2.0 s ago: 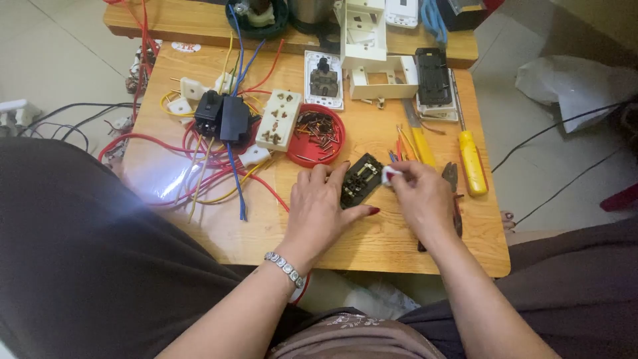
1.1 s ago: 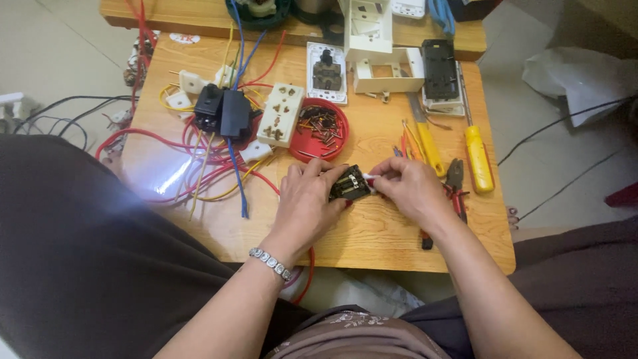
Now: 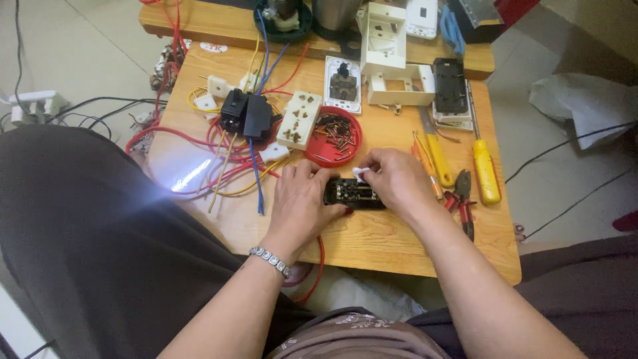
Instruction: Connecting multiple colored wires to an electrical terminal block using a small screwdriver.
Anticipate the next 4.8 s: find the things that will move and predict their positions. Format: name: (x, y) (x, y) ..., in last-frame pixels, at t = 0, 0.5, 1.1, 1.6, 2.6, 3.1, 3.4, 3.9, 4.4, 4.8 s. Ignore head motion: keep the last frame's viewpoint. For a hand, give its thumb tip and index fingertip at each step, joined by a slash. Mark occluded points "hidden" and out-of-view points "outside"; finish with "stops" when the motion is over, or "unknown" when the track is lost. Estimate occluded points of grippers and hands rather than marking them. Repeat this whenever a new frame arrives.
small white cotton wad: (360, 175) (363, 178) (368, 171) (360, 183) (373, 173) (367, 185) (366, 186) (371, 188) (370, 190) (371, 196)
right hand: (367, 178)/(362, 172) (373, 181)/(365, 176) (375, 174)/(371, 168) (367, 192)/(363, 184) (381, 177)/(377, 172) (374, 197)/(371, 190) (373, 193)/(367, 189) (375, 197)/(374, 191) (378, 201)/(374, 194) (376, 205)/(374, 197)

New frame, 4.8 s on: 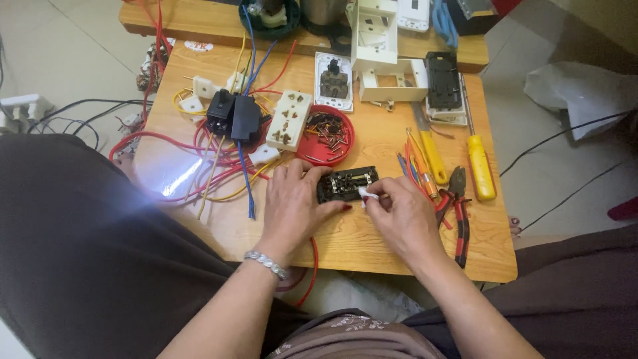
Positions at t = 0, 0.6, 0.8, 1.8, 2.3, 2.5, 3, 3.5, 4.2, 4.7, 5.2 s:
black electrical socket plate: (348, 184) (350, 182) (349, 180) (351, 179) (360, 174) (354, 172) (346, 173) (357, 170) (386, 174) (384, 170) (366, 179)
small white cotton wad: (365, 194) (356, 194) (350, 195) (362, 191) (397, 165) (390, 159) (329, 170) (413, 166) (413, 161) (430, 144) (386, 156)
left hand: (343, 208)/(328, 172) (335, 212)/(327, 173) (336, 213)/(327, 174) (338, 210)/(327, 173) (345, 181)/(335, 174) (344, 183)/(338, 160) (327, 192)/(333, 168) (347, 190)/(344, 155) (387, 197)/(372, 162) (380, 169)/(384, 139) (363, 184)/(362, 157)
right hand: (370, 204)/(368, 195) (361, 207)/(357, 195) (354, 207)/(351, 197) (368, 203)/(362, 192) (400, 175)/(402, 164) (391, 168)/(393, 157) (330, 180)/(331, 172) (414, 172)/(417, 169) (418, 166)/(418, 161) (431, 154)/(431, 138) (397, 163)/(390, 154)

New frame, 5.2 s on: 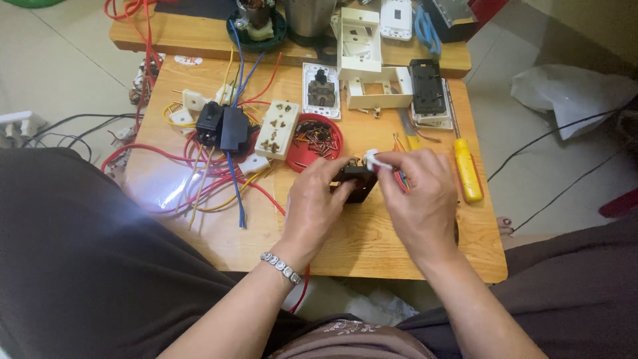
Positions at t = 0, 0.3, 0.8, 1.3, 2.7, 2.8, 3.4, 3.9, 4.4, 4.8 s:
black electrical socket plate: (356, 182) (352, 186) (351, 178) (331, 177) (336, 184) (335, 184) (345, 183) (340, 172) (332, 179) (338, 190)
small white cotton wad: (373, 160) (350, 164) (378, 166) (350, 171) (366, 173) (355, 178) (380, 173) (353, 163) (337, 165) (365, 165)
left hand: (353, 188)/(351, 162) (354, 188)/(352, 172) (351, 184)/(347, 154) (334, 189)/(334, 159) (323, 197)/(324, 182) (323, 198)/(324, 183) (342, 200)/(331, 167) (347, 188)/(343, 164) (346, 186)/(339, 165) (337, 184)/(331, 165)
right hand: (383, 166)/(376, 157) (361, 174)/(351, 168) (384, 167)/(387, 147) (355, 180)/(347, 162) (372, 176)/(371, 167) (363, 178)/(362, 171) (383, 176)/(383, 170) (359, 163)/(357, 155) (346, 165)/(343, 159) (371, 165)/(372, 159)

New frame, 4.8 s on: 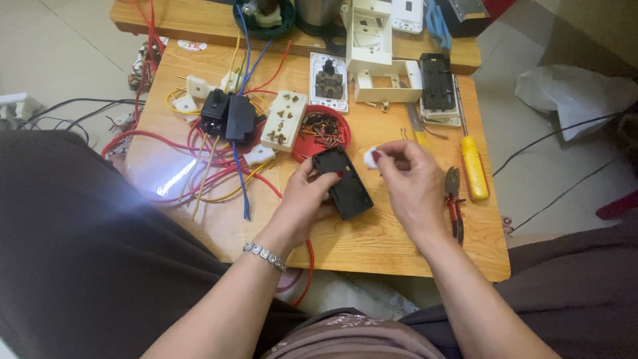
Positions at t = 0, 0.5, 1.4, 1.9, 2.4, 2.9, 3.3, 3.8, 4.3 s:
black electrical socket plate: (342, 182) (339, 177) (347, 176) (341, 170) (342, 169) (346, 172) (334, 161) (340, 170) (333, 156)
small white cotton wad: (371, 158) (348, 166) (336, 163) (341, 174) (348, 162) (336, 162) (357, 164) (350, 161) (353, 172)
left hand: (341, 176)/(335, 157) (337, 174)/(333, 149) (328, 154)/(334, 144) (323, 148)/(328, 138) (323, 144)/(326, 131) (328, 153)/(330, 141) (312, 139)/(314, 125) (326, 148)/(328, 131) (318, 139)/(319, 120)
right hand: (377, 158)/(377, 152) (350, 169)/(353, 163) (341, 172)/(333, 161) (351, 183)/(348, 173) (357, 170)/(356, 161) (342, 169)/(341, 161) (367, 169)/(366, 165) (355, 171)/(357, 164) (358, 180)/(358, 172)

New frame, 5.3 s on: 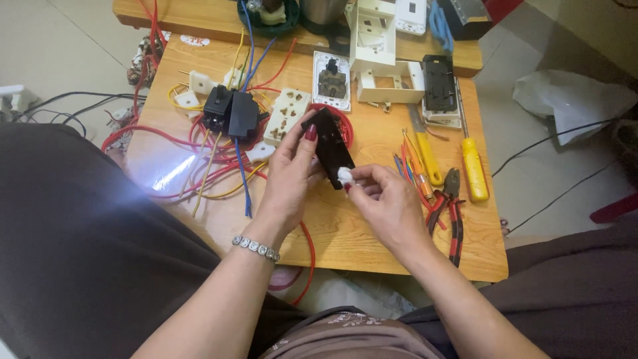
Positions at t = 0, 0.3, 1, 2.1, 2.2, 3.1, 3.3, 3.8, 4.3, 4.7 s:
black electrical socket plate: (330, 149) (333, 152) (350, 173) (342, 195) (343, 200) (344, 202) (343, 202) (345, 205) (338, 178) (343, 179)
small white cotton wad: (345, 176) (346, 179) (340, 156) (340, 174) (342, 169) (335, 172) (342, 167) (361, 169) (390, 146) (361, 148)
left hand: (312, 132)/(313, 111) (317, 136)/(317, 115) (329, 146)/(337, 138) (326, 166)/(333, 166) (328, 170)/(334, 171) (335, 174)/(334, 170) (333, 173)/(333, 168) (337, 189)/(346, 179) (334, 171)/(324, 144) (344, 170)/(331, 143)
right hand: (352, 191)/(350, 179) (351, 190)/(352, 182) (345, 159)/(347, 153) (340, 182)/(341, 172) (343, 178)/(343, 168) (339, 182)/(341, 174) (346, 173)/(347, 165) (367, 177)/(364, 163) (395, 153)/(395, 143) (366, 154)/(369, 139)

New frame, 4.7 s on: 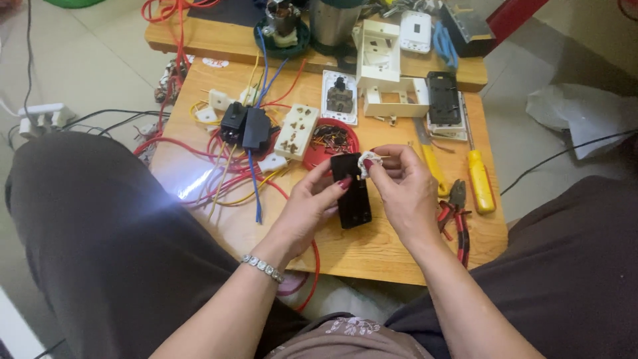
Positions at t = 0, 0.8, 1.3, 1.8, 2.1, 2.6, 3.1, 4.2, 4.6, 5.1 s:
black electrical socket plate: (351, 190) (352, 193) (351, 189) (332, 175) (344, 183) (320, 159) (322, 161) (353, 194) (354, 194) (337, 182)
small white cotton wad: (368, 162) (358, 169) (358, 166) (369, 169) (357, 173) (357, 174) (337, 190) (348, 170) (358, 167) (336, 182)
left hand: (351, 182)/(340, 156) (355, 189)/(338, 155) (356, 187)/(341, 152) (332, 169)/(316, 144) (347, 179)/(331, 146) (316, 155)/(300, 129) (319, 157)/(303, 129) (338, 178)/(338, 163) (341, 178)/(340, 160) (319, 166)/(317, 151)
right hand: (372, 167)/(376, 152) (360, 180)/(360, 166) (358, 173)/(362, 163) (371, 171)/(373, 166) (360, 180)/(362, 170) (358, 177)/(361, 167) (337, 195)/(340, 187) (352, 179)/(349, 168) (364, 172)/(363, 162) (340, 187)/(336, 177)

